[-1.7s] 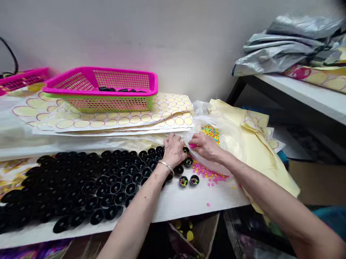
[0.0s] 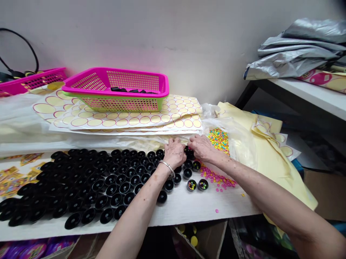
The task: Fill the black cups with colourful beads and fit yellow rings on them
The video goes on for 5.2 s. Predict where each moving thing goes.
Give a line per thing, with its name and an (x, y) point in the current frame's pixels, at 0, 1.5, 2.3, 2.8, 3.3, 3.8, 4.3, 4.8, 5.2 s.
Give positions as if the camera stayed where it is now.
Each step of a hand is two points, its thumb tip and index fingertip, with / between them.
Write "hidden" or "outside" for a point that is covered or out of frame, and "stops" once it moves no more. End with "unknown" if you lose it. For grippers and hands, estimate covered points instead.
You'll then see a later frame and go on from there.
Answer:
small pink scoop: hidden (187, 150) (197, 151) (204, 152) (207, 151) (210, 149) (211, 151) (201, 153) (203, 153)
left hand: (184, 153)/(185, 152) (192, 206)/(199, 203) (192, 204)/(196, 208) (192, 203)/(196, 205) stops
right hand: (195, 149)/(192, 151) (194, 155)/(192, 157) (215, 154)/(212, 155) (204, 155)/(204, 153) (196, 164)/(195, 166) (214, 151)/(211, 154) (212, 155)/(210, 152) (202, 156)/(201, 157) (196, 164)/(194, 166)

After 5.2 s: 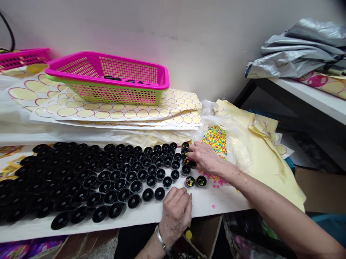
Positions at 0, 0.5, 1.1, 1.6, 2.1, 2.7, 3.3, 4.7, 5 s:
small pink scoop: (202, 149) (205, 149) (209, 149) (191, 167) (215, 151) (210, 151) (183, 160) (206, 146) (186, 153)
left hand: (189, 197)/(193, 199) (188, 195)/(192, 198) (187, 193)/(190, 198) (187, 195)/(191, 199) (185, 208)/(191, 203) (179, 212)/(184, 210) (181, 215)/(182, 215) (180, 212)/(183, 210) (180, 213)/(182, 211)
right hand: (195, 160)/(193, 162) (219, 150)/(215, 152) (208, 153)/(208, 149) (195, 168)/(193, 172) (217, 152)/(216, 155) (211, 156)/(210, 152) (185, 164)/(183, 164) (206, 150)/(206, 147) (188, 156)/(185, 157)

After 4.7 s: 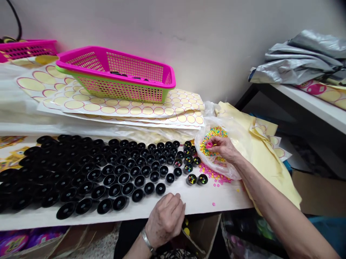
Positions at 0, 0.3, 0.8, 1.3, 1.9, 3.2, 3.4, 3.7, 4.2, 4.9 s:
small pink scoop: (209, 145) (190, 152) (186, 153) (213, 149) (199, 143) (182, 143) (179, 143) (194, 147) (216, 152) (194, 159)
right hand: (209, 149)/(209, 147) (191, 154)/(189, 155) (189, 155)/(187, 158) (217, 151)/(214, 152) (198, 148)/(197, 145) (184, 144)/(182, 147) (182, 145)/(181, 147) (182, 144)/(181, 146) (222, 156)/(220, 156) (194, 164)/(193, 162)

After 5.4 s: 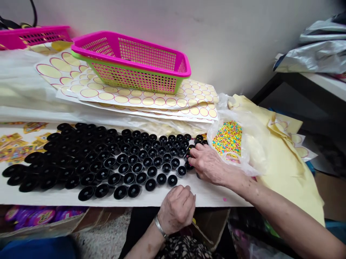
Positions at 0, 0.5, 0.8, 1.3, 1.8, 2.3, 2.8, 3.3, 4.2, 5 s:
small pink scoop: (219, 148) (228, 144) (225, 145) (209, 152) (222, 148) (232, 146) (227, 146) (222, 170) (203, 180) (224, 149)
black cup: (172, 181) (172, 181) (172, 181) (172, 181) (172, 181) (172, 181) (172, 181) (172, 181) (189, 184) (189, 179)
left hand: (192, 199)/(193, 200) (192, 198)/(194, 197) (192, 197)/(196, 196) (192, 197)/(195, 195) (192, 199)/(194, 198) (192, 198)/(195, 196) (182, 200)/(186, 198) (179, 198)/(178, 192) (189, 190)/(190, 184) (191, 183)/(190, 177)
right hand: (194, 166)/(194, 167) (229, 146)/(228, 149) (224, 150)/(220, 148) (211, 155)/(208, 153) (196, 166)/(194, 166) (234, 148)/(231, 149) (226, 148)/(227, 146) (222, 177)/(219, 169) (206, 185)/(200, 176) (223, 151)/(219, 151)

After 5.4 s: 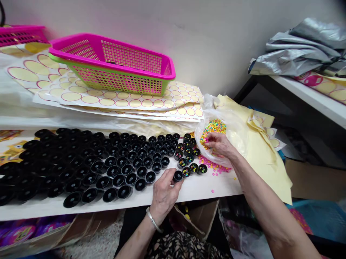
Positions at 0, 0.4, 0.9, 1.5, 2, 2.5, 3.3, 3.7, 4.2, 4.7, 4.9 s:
small pink scoop: (208, 140) (210, 142) (184, 174) (210, 143) (211, 144) (217, 136) (192, 169) (205, 152) (214, 140) (209, 138) (206, 136)
black cup: (178, 176) (177, 176) (179, 176) (178, 177) (178, 175) (177, 174) (178, 177) (178, 177) (175, 175) (174, 170) (173, 171)
left hand: (181, 178)/(179, 173) (180, 178)/(180, 172) (180, 180)/(181, 173) (180, 179)/(181, 175) (181, 178)/(180, 172) (181, 177)/(179, 170) (181, 179)/(181, 174) (179, 180)/(180, 173) (176, 178)/(176, 173) (175, 174)/(172, 167) (174, 175)/(173, 168)
right hand: (205, 144)/(207, 142) (210, 145)/(210, 142) (188, 173)/(183, 177) (211, 144)/(210, 147) (210, 149)/(210, 145) (218, 140)/(214, 142) (193, 171)/(191, 171) (186, 177)/(182, 177) (218, 141)/(214, 142) (208, 141)/(209, 139) (205, 140)/(206, 137)

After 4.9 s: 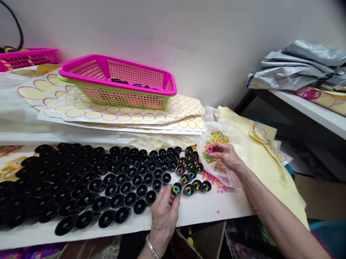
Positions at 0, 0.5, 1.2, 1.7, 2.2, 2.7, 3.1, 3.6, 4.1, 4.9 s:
small pink scoop: (210, 150) (182, 148) (200, 140) (213, 147) (215, 144) (197, 149) (180, 153) (205, 144) (213, 149) (177, 148)
right hand: (209, 154)/(210, 151) (182, 150)/(180, 150) (202, 142)/(198, 142) (210, 148)/(210, 150) (212, 149)/(211, 144) (198, 154)/(196, 152) (183, 155)/(181, 158) (206, 145)/(202, 146) (210, 153)/(210, 151) (179, 150)/(176, 152)

